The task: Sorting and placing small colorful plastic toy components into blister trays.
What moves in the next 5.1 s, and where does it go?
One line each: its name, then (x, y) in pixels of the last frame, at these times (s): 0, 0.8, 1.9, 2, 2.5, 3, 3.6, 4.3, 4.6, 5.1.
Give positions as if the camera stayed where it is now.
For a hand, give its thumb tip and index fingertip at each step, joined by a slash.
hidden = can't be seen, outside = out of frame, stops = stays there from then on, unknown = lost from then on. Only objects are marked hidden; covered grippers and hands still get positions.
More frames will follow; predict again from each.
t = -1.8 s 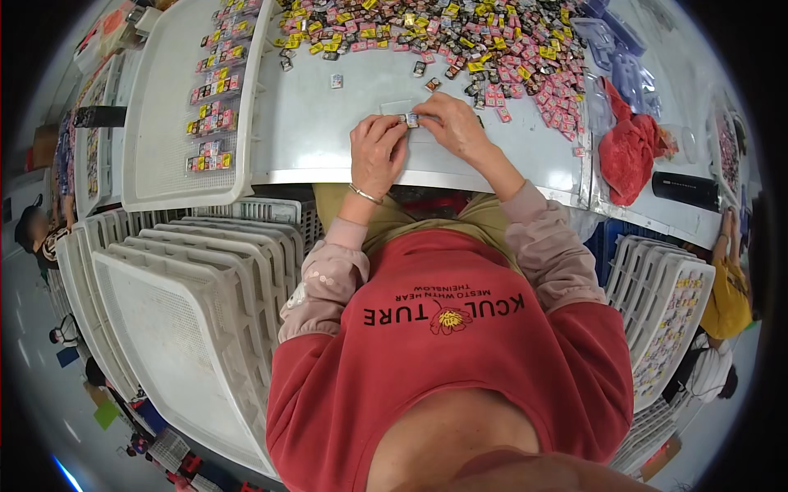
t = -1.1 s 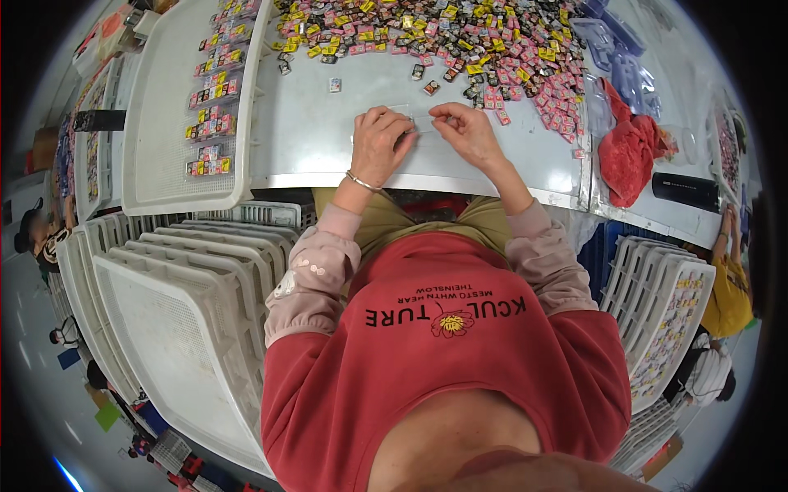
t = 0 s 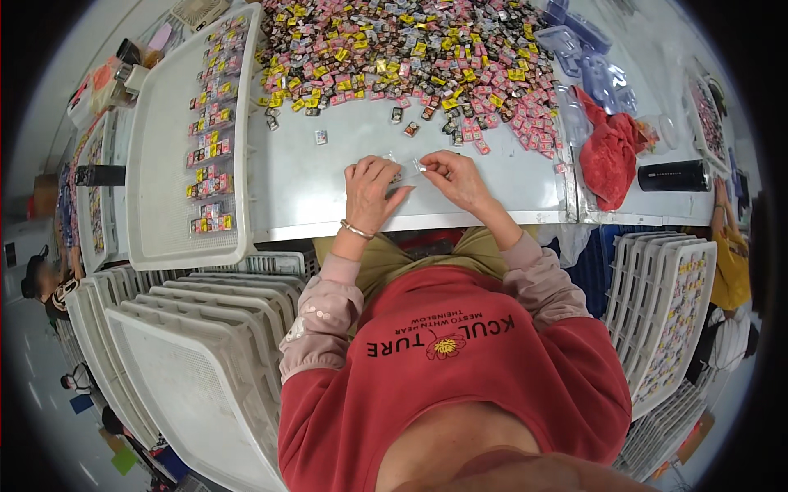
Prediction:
clear plastic blister tray: (401, 172) (378, 171) hidden hidden (386, 170) stops
silver-grey toy piece: (421, 167) (389, 172) hidden hidden (368, 167) stops
blue-grey toy piece: hidden hidden hidden hidden hidden hidden (422, 49) (395, 173) stops
left hand: (407, 189)/(400, 169) (391, 195)/(390, 180) (388, 203)/(388, 184) (386, 201)/(388, 182) (386, 199)/(385, 180) (385, 199)/(387, 180) (386, 200)/(385, 182) (386, 195)/(388, 179) (387, 195)/(388, 178) (371, 194)/(374, 176)
right hand: (426, 174)/(425, 164) (398, 178)/(396, 166) (376, 176)/(374, 173) (380, 173)/(374, 170) (470, 44)/(463, 36) (402, 48)/(398, 36) (429, 47)/(417, 38) (400, 158)/(394, 155) (408, 175)/(394, 173) (469, 151)/(464, 143)

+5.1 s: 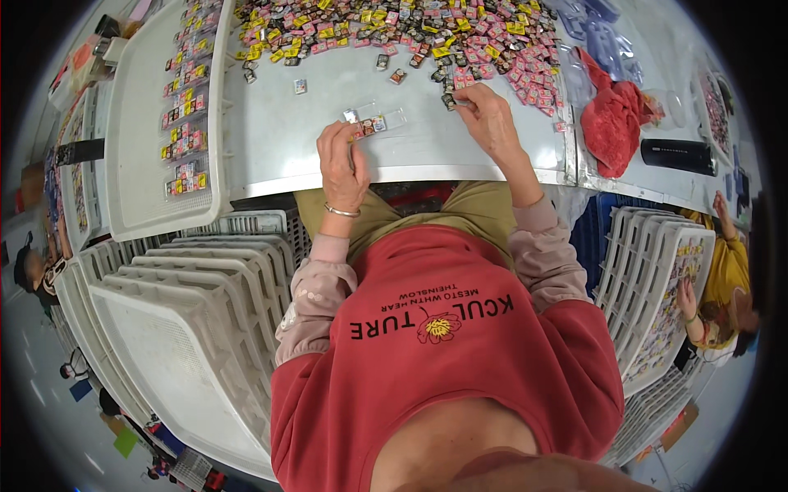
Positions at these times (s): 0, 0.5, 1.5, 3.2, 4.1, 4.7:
pink toy piece: hidden (475, 98) (406, 96) (388, 124) stops
black toy piece: (449, 102) (449, 102) (449, 102) (449, 102) (449, 102) (404, 111)
left hand: (353, 147)/(357, 126) (342, 143)/(336, 123) (292, 143)/(292, 132) (379, 147)/(382, 124) (343, 140)/(349, 122) (382, 144)/(387, 124)
right hand: (462, 104)/(457, 95) (481, 104)/(484, 89) (415, 99)/(405, 79) (442, 110)/(436, 103) (459, 99)/(462, 89) (407, 111)/(406, 102)

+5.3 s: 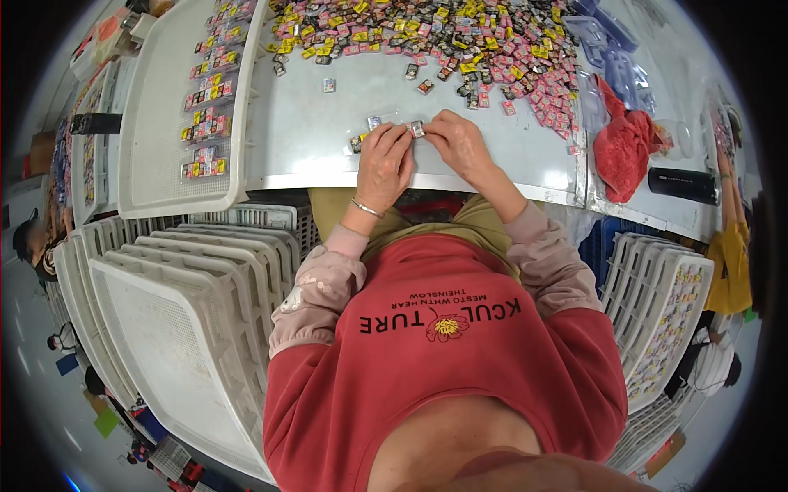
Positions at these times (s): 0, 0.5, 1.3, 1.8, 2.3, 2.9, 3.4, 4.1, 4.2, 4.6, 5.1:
yellow toy piece: hidden hidden (472, 67) (437, 71) (398, 96) (399, 101) (389, 120) stops
pink toy piece: hidden hidden hidden hidden hidden hidden hidden hidden (508, 105) (484, 97) (397, 117)
left hand: (406, 150)/(411, 133) (405, 152)/(410, 133) (345, 150)/(346, 132) (368, 148)/(363, 131) (371, 149)/(367, 132) (372, 148)/(360, 127) (382, 154)/(376, 137) (372, 149)/(365, 128) (369, 148)/(363, 127) (363, 148)/(360, 129) (363, 144)/(357, 123)
right hand: (429, 133)/(426, 128) (432, 141)/(417, 127) (476, 70)/(470, 61) (442, 76)/(435, 58) (402, 96)/(395, 90) (400, 105)/(399, 97) (391, 115)/(390, 110) (484, 95)/(487, 88) (503, 106)/(509, 99) (486, 104)/(484, 95) (402, 111)/(395, 104)

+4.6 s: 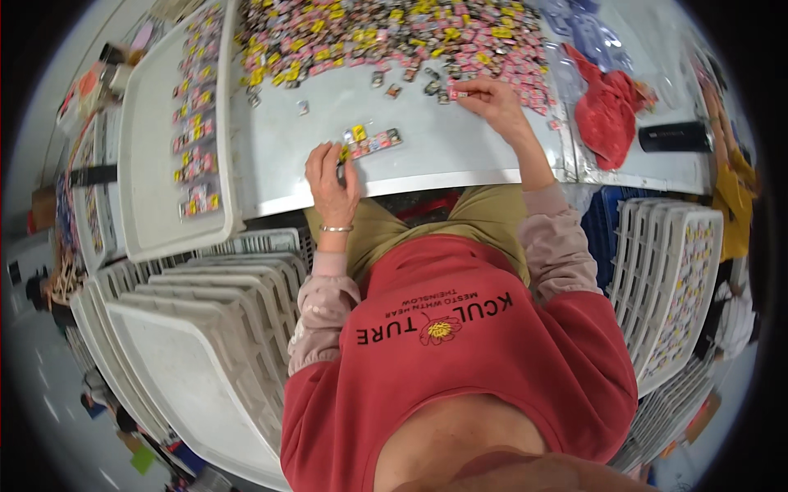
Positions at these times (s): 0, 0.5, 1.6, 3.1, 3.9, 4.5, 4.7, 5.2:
clear plastic blister tray: (368, 141) (369, 142) (378, 133) (200, 204) stops
clear plastic blister tray: hidden hidden hidden hidden hidden (593, 35) (593, 38) (361, 165)
pink toy piece: (454, 90) (373, 127) hidden hidden hidden hidden hidden hidden
left hand: (346, 162)/(339, 145) (344, 158)/(334, 140) (331, 139)/(324, 142) (195, 203)/(198, 211) (320, 146)/(318, 129) (369, 166)/(369, 152) (368, 167)/(369, 153) (354, 165)/(338, 146)
right hand: (458, 97)/(454, 88) (376, 120)/(369, 114) (407, 112)/(410, 114) (394, 148)/(386, 148) (610, 53)/(615, 59) (598, 42)/(594, 44) (619, 38)/(620, 45) (413, 147)/(405, 141)

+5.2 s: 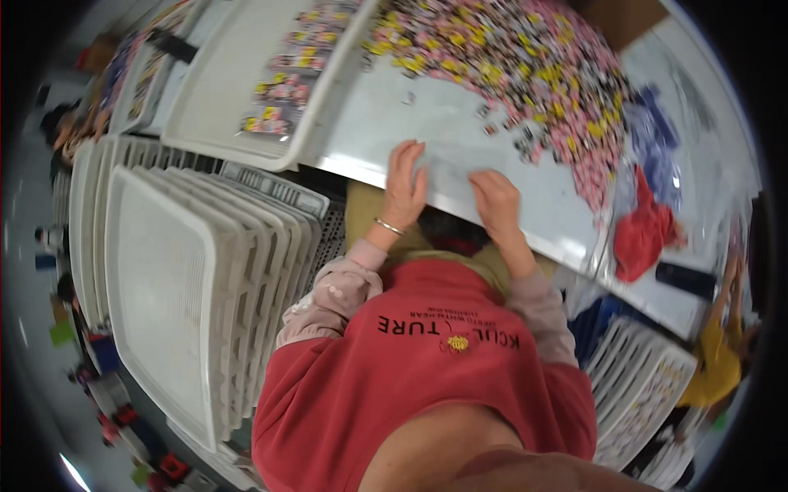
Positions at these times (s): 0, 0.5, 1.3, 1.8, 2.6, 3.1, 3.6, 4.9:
clear plastic blister tray: (446, 175) (463, 164) (449, 160) (463, 156) stops
brown and black toy piece: (489, 129) (479, 135) (463, 146) hidden hidden hidden hidden hidden
brown and black toy piece: hidden hidden hidden (511, 137) (468, 144) (461, 146) (475, 141) (438, 153)
left hand: (426, 172)/(422, 148) (450, 191)/(448, 167) (438, 182)/(436, 163) (440, 148)/(450, 138) (438, 164)/(446, 147) (431, 131)/(429, 130) (460, 133)/(449, 130) (412, 105)/(399, 101)
right hand: (480, 184)/(477, 176) (493, 133)/(495, 122) (461, 154)/(461, 138) (506, 146)/(512, 132) (467, 151)/(468, 136) (461, 152)/(462, 143) (473, 145)/(477, 137) (469, 141)/(466, 134)

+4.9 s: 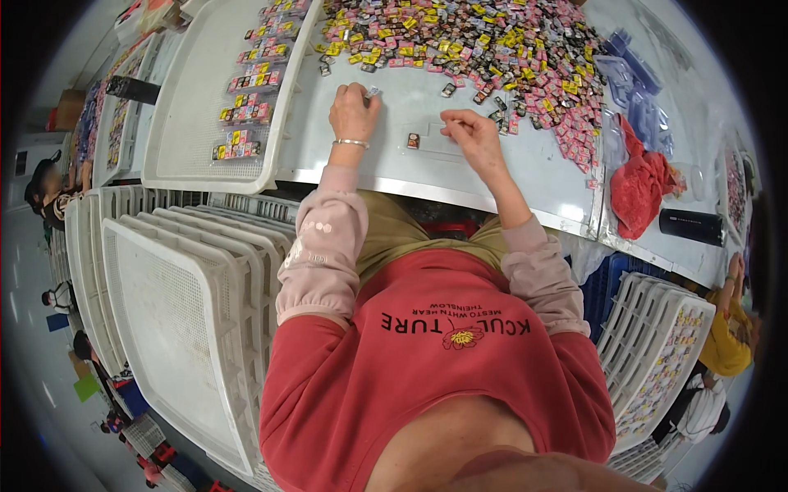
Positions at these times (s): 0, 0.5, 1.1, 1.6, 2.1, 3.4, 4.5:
blue-grey toy piece: (374, 92) (433, 130) (423, 142) (420, 142) (417, 141) (417, 141) hidden
black toy piece: (448, 90) (448, 90) (448, 90) (448, 90) (448, 90) (454, 90) (422, 141)
left hand: (377, 96)/(364, 95) (410, 140)/(406, 126) (413, 158)/(415, 147) (416, 162)/(423, 145) (357, 147)/(366, 130) (408, 150)/(411, 141) (418, 165)/(423, 151)
right hand: (442, 122)/(438, 115) (435, 122)/(429, 116) (430, 142)/(426, 138) (501, 96)/(498, 89) (482, 109)/(482, 96) (454, 100)/(453, 84) (429, 146)/(422, 134)

